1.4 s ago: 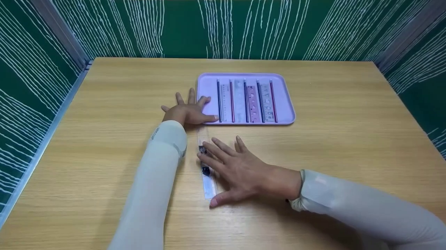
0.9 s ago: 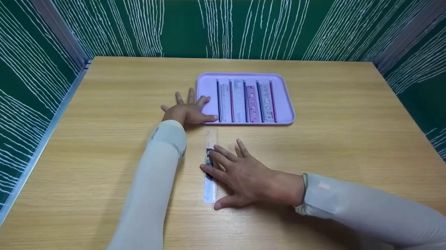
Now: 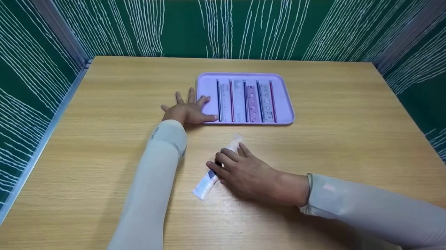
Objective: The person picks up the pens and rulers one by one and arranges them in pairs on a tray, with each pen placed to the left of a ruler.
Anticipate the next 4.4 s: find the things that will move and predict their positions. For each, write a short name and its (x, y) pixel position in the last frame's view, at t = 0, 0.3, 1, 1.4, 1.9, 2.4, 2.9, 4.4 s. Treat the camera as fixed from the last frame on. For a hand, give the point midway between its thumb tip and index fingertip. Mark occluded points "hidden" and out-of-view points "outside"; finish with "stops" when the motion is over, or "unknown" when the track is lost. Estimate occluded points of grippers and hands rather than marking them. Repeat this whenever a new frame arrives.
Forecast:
clear ruler with light blue end and dark picture: (219, 167) (220, 169) (221, 171) (221, 169) (224, 167) (232, 159) (244, 152) (284, 105)
right hand: (222, 170) (225, 168) (232, 166) (230, 164) (233, 166) (237, 155) (248, 143) (292, 98)

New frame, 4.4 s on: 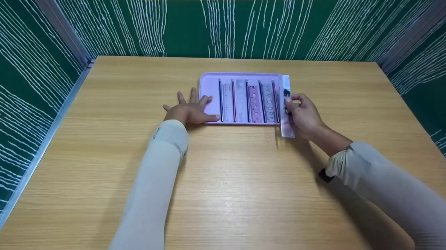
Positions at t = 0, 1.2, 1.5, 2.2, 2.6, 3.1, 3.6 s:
clear ruler with light blue end and dark picture: (286, 106) (288, 88) (286, 89) (285, 99) stops
right hand: (295, 98) (298, 84) (297, 85) (295, 91) (297, 92) (292, 102) (293, 98)

